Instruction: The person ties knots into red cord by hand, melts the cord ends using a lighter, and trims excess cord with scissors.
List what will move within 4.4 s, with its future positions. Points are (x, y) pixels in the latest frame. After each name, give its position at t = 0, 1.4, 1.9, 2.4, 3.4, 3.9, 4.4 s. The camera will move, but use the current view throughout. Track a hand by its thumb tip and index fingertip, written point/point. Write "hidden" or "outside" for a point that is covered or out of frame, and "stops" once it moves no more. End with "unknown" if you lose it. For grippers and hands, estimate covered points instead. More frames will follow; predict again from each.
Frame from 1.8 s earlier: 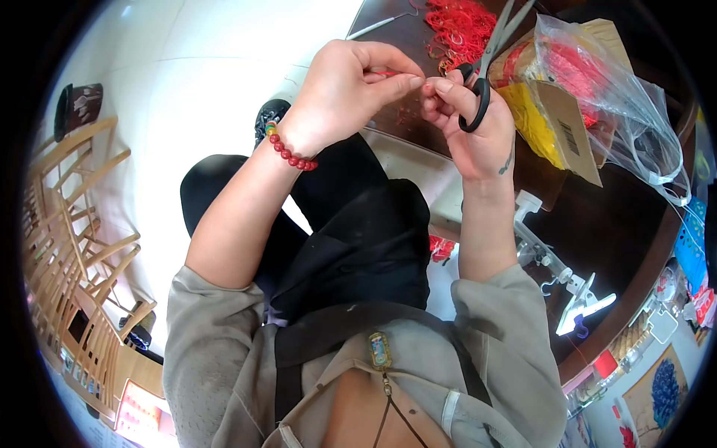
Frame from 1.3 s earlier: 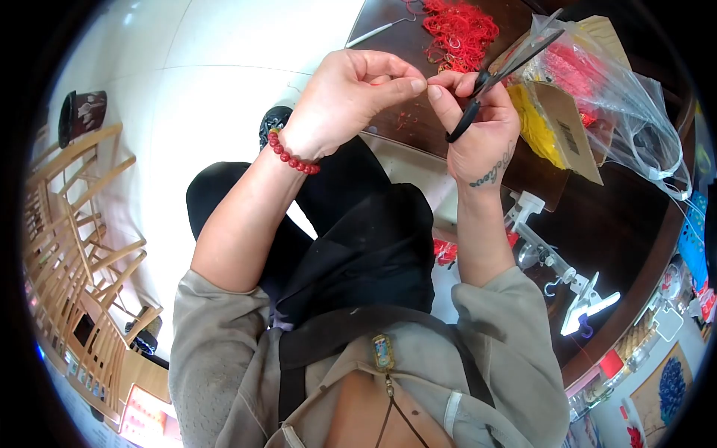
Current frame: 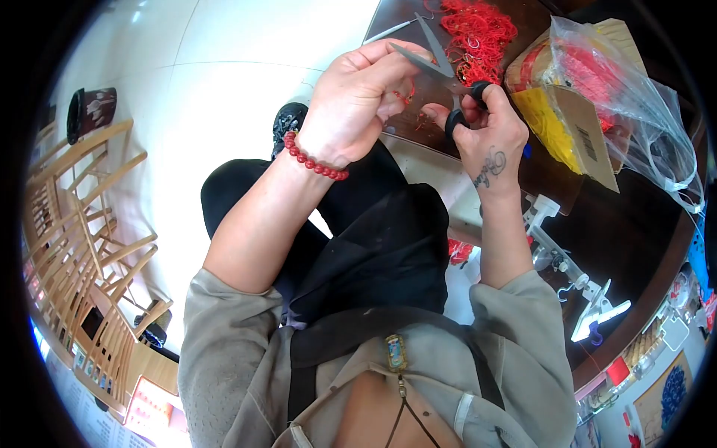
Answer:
black-handled scissors: (453, 83) (476, 73) (493, 97) (474, 75) (465, 98) stops
red cord bracelet with gold beads: (408, 93) (406, 87) (414, 87) (421, 85) (422, 76) (417, 79) (413, 81)
left hand: (414, 64)/(424, 57) (415, 55)/(426, 55) (407, 44)/(414, 56) (418, 57)/(428, 53) (433, 86)/(437, 75) (416, 85)/(427, 77) (425, 87)/(427, 80)
right hand: (427, 111)/(472, 108) (427, 107)/(458, 104) (430, 108)/(456, 101) (418, 95)/(440, 83) (436, 127)/(476, 115) (443, 128)/(481, 124) (446, 125)/(482, 121)

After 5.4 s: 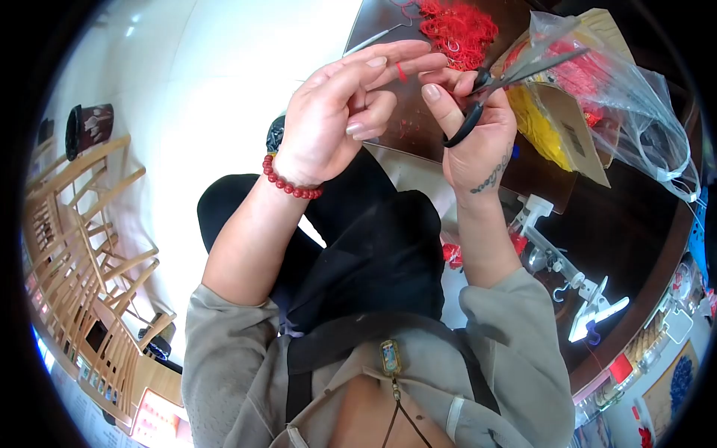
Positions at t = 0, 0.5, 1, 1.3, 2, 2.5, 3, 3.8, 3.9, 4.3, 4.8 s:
black-handled scissors: (496, 83) (483, 63) (475, 67) (477, 76) (496, 95) (503, 94) (541, 103) (534, 94) (530, 92) (515, 83) (506, 102)
red cord bracelet with gold beads: (401, 74) (413, 84) (409, 92) (405, 97) (415, 111) (428, 117) (438, 104) (427, 95) (435, 106) (425, 107) (423, 105)
left hand: (373, 60)/(417, 49) (395, 88)/(408, 67) (392, 83)/(397, 68) (385, 71)/(389, 54) (387, 76)/(392, 89) (415, 97)/(420, 111) (410, 85)/(420, 98) (405, 81)/(420, 76) (416, 98)/(424, 91) (408, 89)/(415, 95) (388, 89)/(392, 80)
right hand: (431, 92)/(457, 89) (431, 91)/(445, 83) (436, 95)/(439, 93) (448, 92)/(437, 96) (456, 106)/(468, 104) (455, 121)/(469, 111) (481, 113)/(499, 105) (475, 107)/(494, 101) (473, 107)/(489, 100) (467, 103)/(479, 96) (459, 113)/(476, 113)

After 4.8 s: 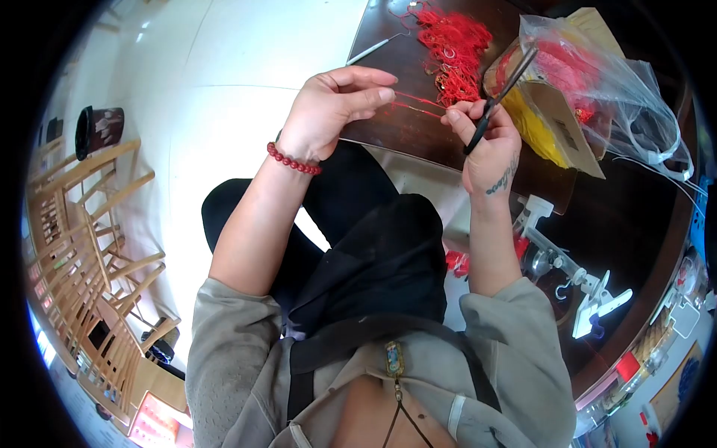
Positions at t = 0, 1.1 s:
black-handled scissors: (496, 100) (496, 163)
red cord bracelet with gold beads: (419, 105) (462, 165)
left hand: (386, 91)/(390, 83) (438, 155)/(435, 149)
right hand: (453, 112)/(469, 112) (491, 171)/(506, 171)

